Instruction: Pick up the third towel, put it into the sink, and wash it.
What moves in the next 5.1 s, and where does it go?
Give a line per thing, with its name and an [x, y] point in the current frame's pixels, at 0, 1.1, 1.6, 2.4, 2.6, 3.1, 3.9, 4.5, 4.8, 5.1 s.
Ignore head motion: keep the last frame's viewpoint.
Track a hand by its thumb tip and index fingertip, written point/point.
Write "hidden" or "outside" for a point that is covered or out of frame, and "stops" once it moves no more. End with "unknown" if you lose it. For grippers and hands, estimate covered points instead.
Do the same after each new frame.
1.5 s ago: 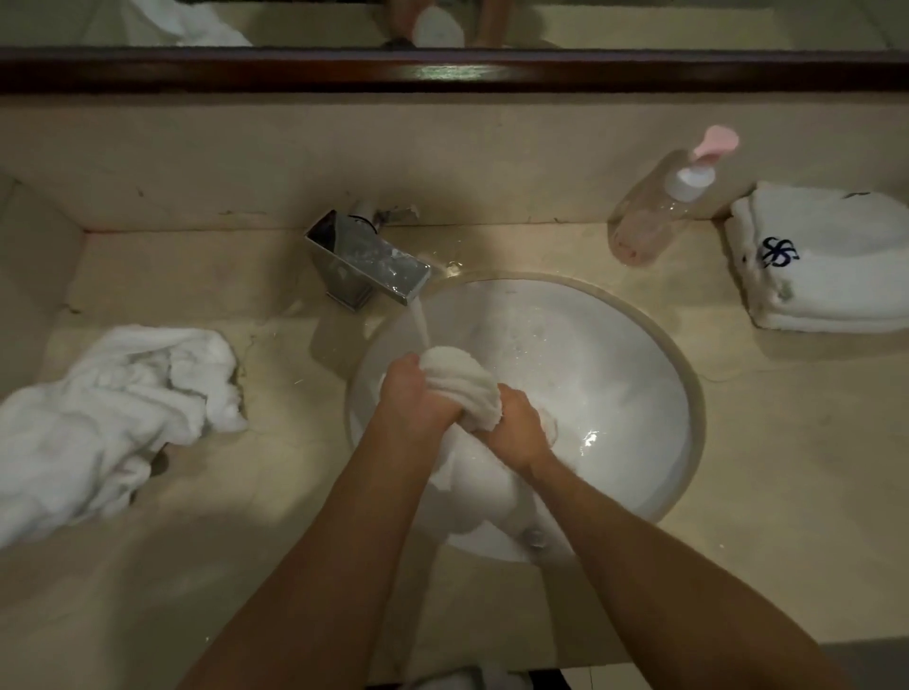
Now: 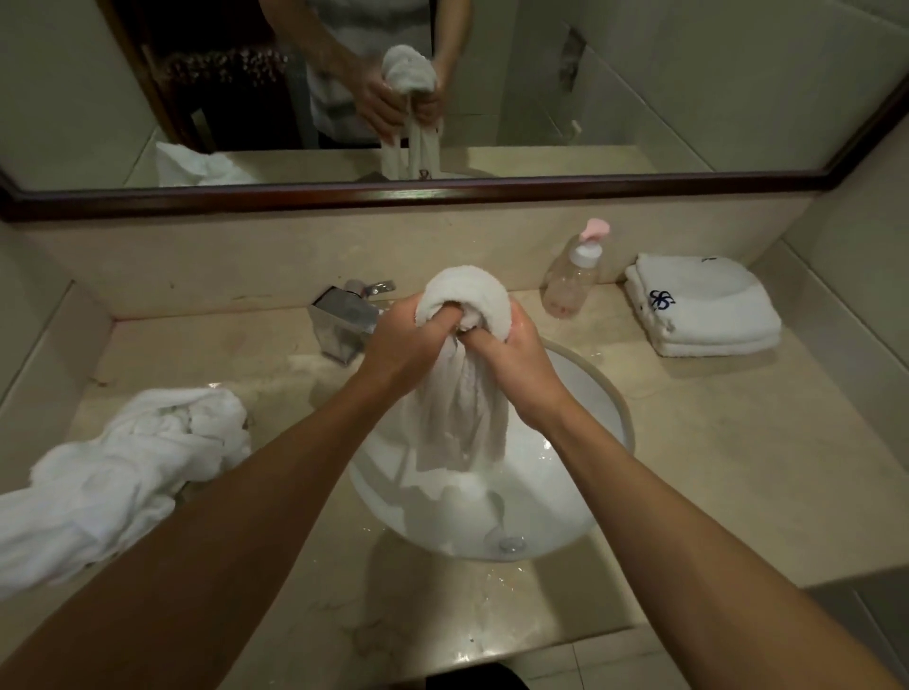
wet white towel: [462, 356] [423, 397] [494, 373] [457, 414] [465, 418] [466, 412] [469, 416] [463, 427] [459, 430] [457, 436]
left hand: [458, 304]/[469, 308] [369, 370]/[380, 377] [482, 393]/[479, 326] [440, 370]/[425, 393] [454, 373]/[456, 398] [452, 364]/[475, 382] [461, 371]/[457, 378] [471, 375]/[464, 399] [478, 385]/[459, 409] [474, 388]/[455, 406]
right hand: [457, 324]/[466, 296] [453, 422]/[440, 402] [485, 365]/[467, 312] [448, 401]/[435, 408] [438, 425]/[437, 418] [465, 390]/[430, 420] [461, 399]/[473, 395] [446, 447]/[446, 453] [440, 443]/[441, 454] [434, 445]/[457, 450]

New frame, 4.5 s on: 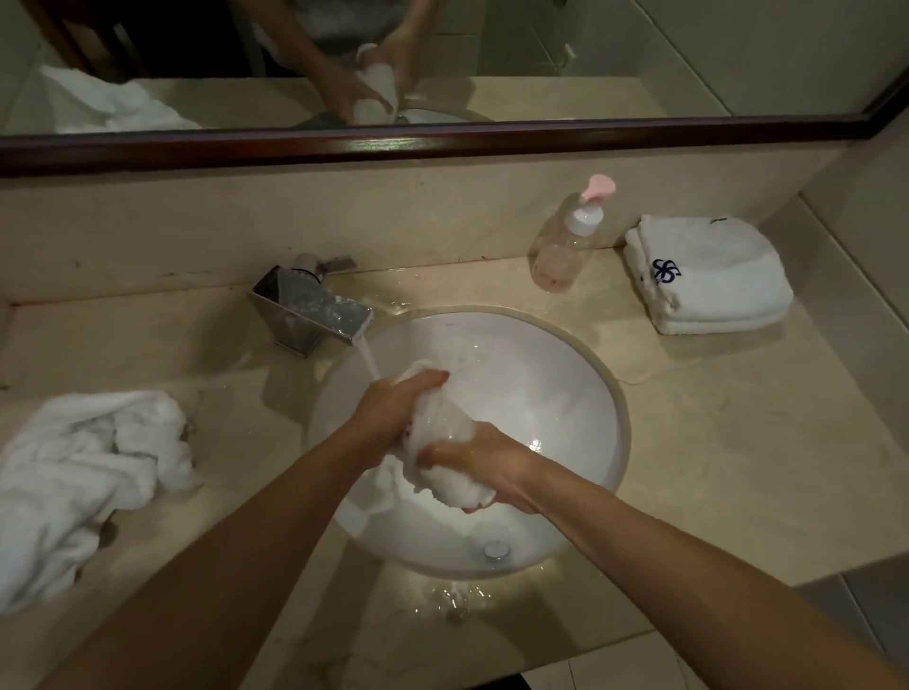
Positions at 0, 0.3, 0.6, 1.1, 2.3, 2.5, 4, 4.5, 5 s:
wet white towel: [442, 434] [438, 435] [435, 439] [400, 439] [377, 402] [373, 398] [391, 421] [420, 399] [424, 419]
left hand: [450, 375]/[442, 397] [459, 383]/[437, 406] [454, 384]/[433, 401] [342, 411]/[386, 408] [355, 360]/[369, 361] [353, 367]/[354, 376] [368, 352]/[384, 366] [369, 350]/[379, 379] [368, 378]/[392, 386]
right hand: [422, 462]/[423, 465] [415, 455]/[417, 463] [409, 454]/[436, 454] [455, 402]/[454, 419] [379, 422]/[410, 397] [393, 374]/[363, 419] [388, 389]/[420, 341] [428, 386]/[440, 363] [465, 472]/[472, 439]

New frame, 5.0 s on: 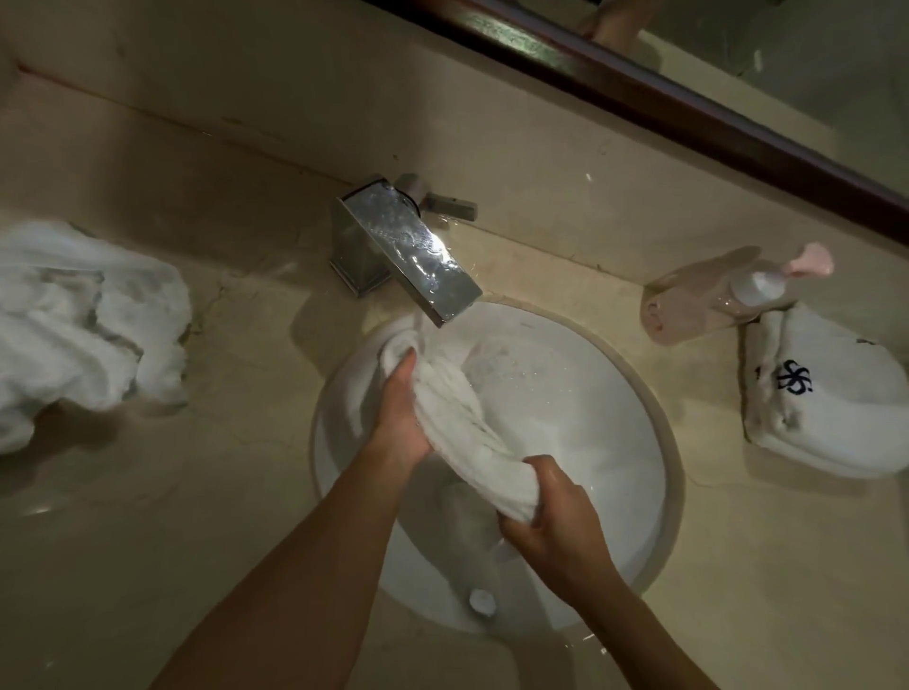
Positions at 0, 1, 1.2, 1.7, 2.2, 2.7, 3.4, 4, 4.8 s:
wet white towel: [462, 427] [440, 405] [445, 415] [411, 404] [417, 412] [409, 403] [453, 382] [415, 438] [439, 408]
left hand: [418, 351]/[435, 366] [456, 351]/[449, 332] [461, 390]/[451, 369] [413, 344]/[434, 337] [465, 305]/[455, 321] [428, 340]/[414, 330] [463, 345]/[464, 355] [431, 322]/[444, 354] [404, 367]/[389, 367]
right hand: [489, 514]/[508, 476] [457, 323]/[454, 319] [463, 389]/[479, 365] [419, 363]/[403, 361] [442, 345]/[407, 342] [396, 337]/[390, 335] [432, 387]/[416, 384] [400, 368]/[388, 371] [400, 377]/[403, 372]

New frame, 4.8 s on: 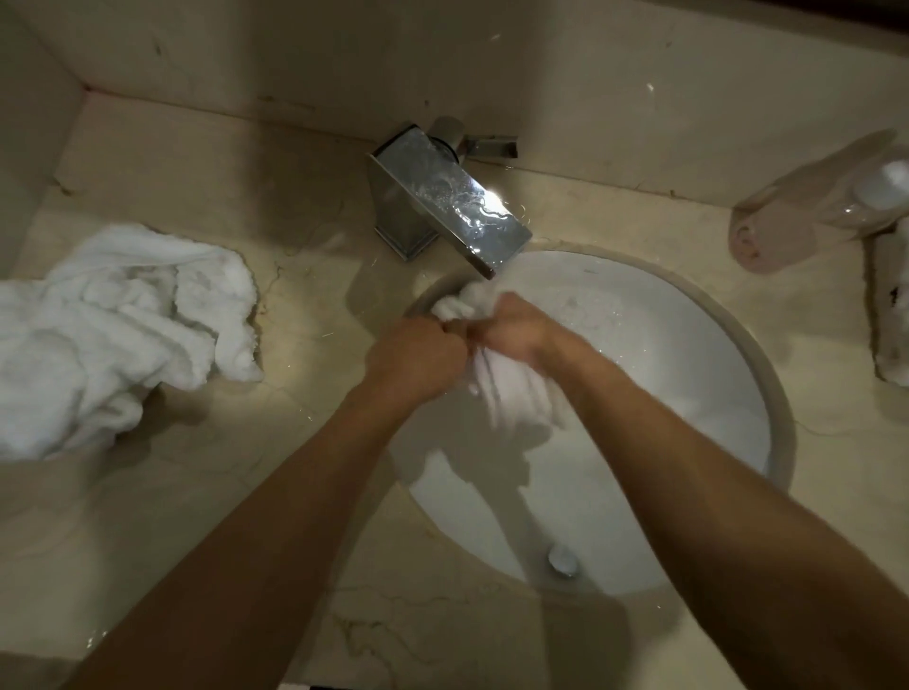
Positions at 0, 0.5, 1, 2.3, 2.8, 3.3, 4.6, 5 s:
wet white towel: [500, 367] [544, 359] [540, 350] [480, 353] [491, 371] [498, 361] [499, 357] [483, 344]
left hand: [459, 328]/[446, 331] [528, 358]/[509, 310] [517, 356]/[510, 305] [474, 279]/[488, 316] [460, 324]/[491, 331] [451, 311]/[496, 326] [511, 287]/[502, 298] [451, 302]/[481, 313]
right hand: [456, 339]/[459, 334] [505, 356]/[508, 351] [545, 369]/[519, 332] [488, 314]/[491, 317] [458, 295]/[466, 298] [457, 315]/[482, 320] [510, 349]/[509, 332] [446, 339]/[481, 305]

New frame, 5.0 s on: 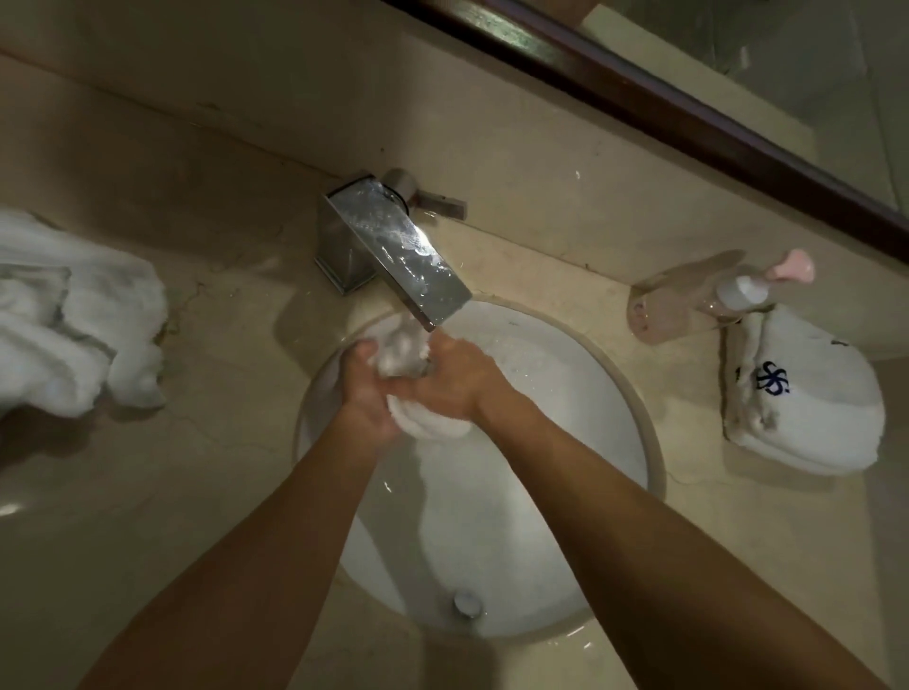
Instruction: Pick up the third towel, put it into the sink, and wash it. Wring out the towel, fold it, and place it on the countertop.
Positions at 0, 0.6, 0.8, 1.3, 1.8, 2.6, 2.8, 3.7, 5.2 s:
wet white towel: [412, 384] [421, 360] [448, 376] [428, 389] [408, 370] [461, 402] [488, 434] [533, 462] [558, 487]
chrome faucet lever: [442, 205] [442, 205] [442, 205] [442, 205] [442, 205] [442, 205] [442, 205] [458, 225] [442, 219]
left hand: [384, 339]/[412, 353] [409, 321]/[434, 324] [405, 329]/[416, 342] [411, 326]/[427, 332] [378, 344]/[417, 337] [448, 329]/[440, 358] [503, 359]/[452, 388] [523, 345]/[510, 251] [563, 400]/[548, 425]
right hand: [377, 377]/[413, 345] [395, 395]/[419, 327] [438, 369]/[447, 371] [421, 377]/[418, 391] [387, 364]/[406, 334] [434, 407]/[435, 407] [485, 418]/[474, 417] [557, 453]/[518, 435] [557, 507]/[539, 487]

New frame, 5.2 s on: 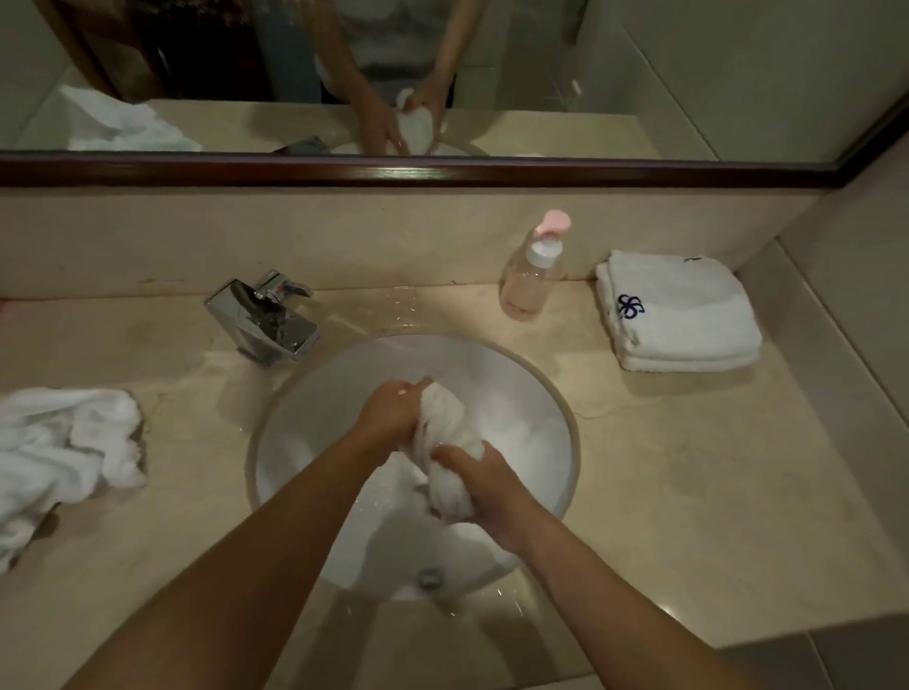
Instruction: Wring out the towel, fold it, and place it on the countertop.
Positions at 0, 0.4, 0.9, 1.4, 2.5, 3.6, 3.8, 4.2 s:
wet white towel: [446, 444] [457, 431] [397, 445] [420, 447] [430, 425] [435, 410] [440, 427] [439, 430]
left hand: [431, 379]/[434, 403] [432, 426]/[437, 338] [407, 375]/[402, 383] [400, 387]/[407, 408] [409, 392]/[397, 393] [407, 370]/[414, 367] [443, 463]/[416, 345] [439, 392]/[439, 387]
right hand: [430, 452]/[430, 449] [476, 439]/[447, 459] [385, 469]/[381, 482] [413, 468]/[419, 484] [455, 381]/[471, 388] [455, 360]/[455, 359] [455, 404]/[452, 413] [439, 402]/[432, 418]

